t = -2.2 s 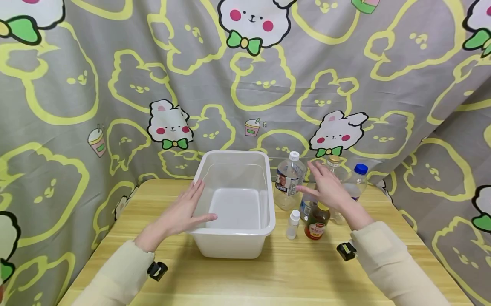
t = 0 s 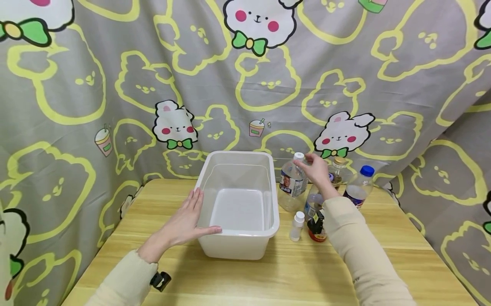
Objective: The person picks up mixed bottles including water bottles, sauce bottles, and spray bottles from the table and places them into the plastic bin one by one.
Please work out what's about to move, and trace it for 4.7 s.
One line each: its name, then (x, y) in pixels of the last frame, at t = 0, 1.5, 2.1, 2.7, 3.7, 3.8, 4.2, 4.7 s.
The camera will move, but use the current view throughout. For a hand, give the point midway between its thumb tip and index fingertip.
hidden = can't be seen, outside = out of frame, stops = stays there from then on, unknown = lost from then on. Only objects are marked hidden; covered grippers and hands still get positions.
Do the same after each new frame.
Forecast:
large clear bottle with white cap and portrait label: (293, 183) (292, 182) (291, 182) (292, 177) (296, 169) (297, 167) (300, 165) (303, 160)
right hand: (302, 158) (300, 159) (298, 158) (300, 153) (310, 140) (311, 137) (313, 132) (317, 123)

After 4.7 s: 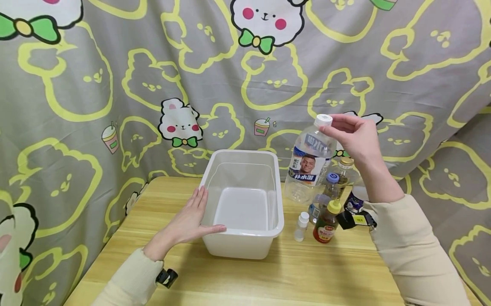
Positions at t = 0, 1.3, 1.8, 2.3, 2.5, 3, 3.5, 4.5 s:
large clear bottle with white cap and portrait label: (310, 161) (263, 159) (252, 164) (245, 169) (244, 170) (242, 172) (237, 174) (232, 180)
right hand: (324, 123) (270, 121) (256, 130) (249, 137) (248, 138) (246, 142) (239, 145) (234, 152)

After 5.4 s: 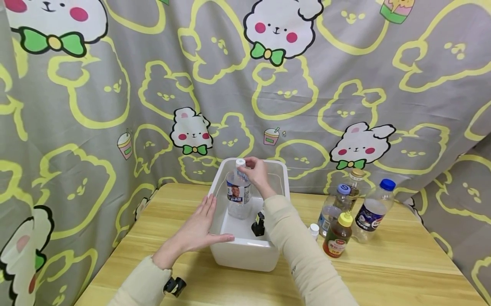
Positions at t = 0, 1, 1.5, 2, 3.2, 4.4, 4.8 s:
right hand: (240, 165) (241, 158) (243, 153) (245, 156) (256, 178) (287, 205) (299, 215)

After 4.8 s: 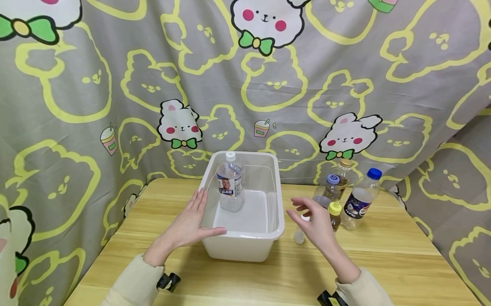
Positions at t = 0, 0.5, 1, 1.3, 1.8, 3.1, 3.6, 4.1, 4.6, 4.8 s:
small translucent bottle with white cap: (301, 231) (301, 231) (301, 231) (301, 231) (303, 230) (302, 231) (302, 229) (303, 227) (308, 225) (308, 221)
right hand: (290, 207) (299, 215) (303, 217) (304, 219) (304, 220) (304, 221) (304, 218) (306, 215) (308, 208) (306, 203)

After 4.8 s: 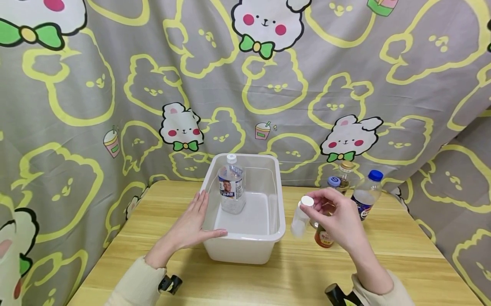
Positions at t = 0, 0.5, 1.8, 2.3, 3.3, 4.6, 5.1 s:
small translucent bottle with white cap: (302, 217) (286, 209) (246, 186) (241, 184) (238, 195) (234, 209) (231, 212)
right hand: (306, 204) (289, 195) (245, 175) (239, 172) (237, 182) (232, 194) (229, 198)

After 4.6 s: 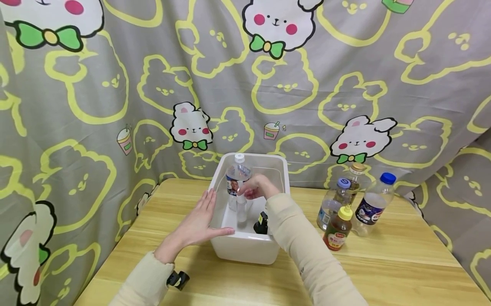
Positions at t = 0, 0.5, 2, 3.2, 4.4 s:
small translucent bottle with white cap: (242, 208) (238, 211) (234, 217) (232, 214) (232, 214)
right hand: (240, 193) (236, 197) (234, 207) (231, 198) (232, 176)

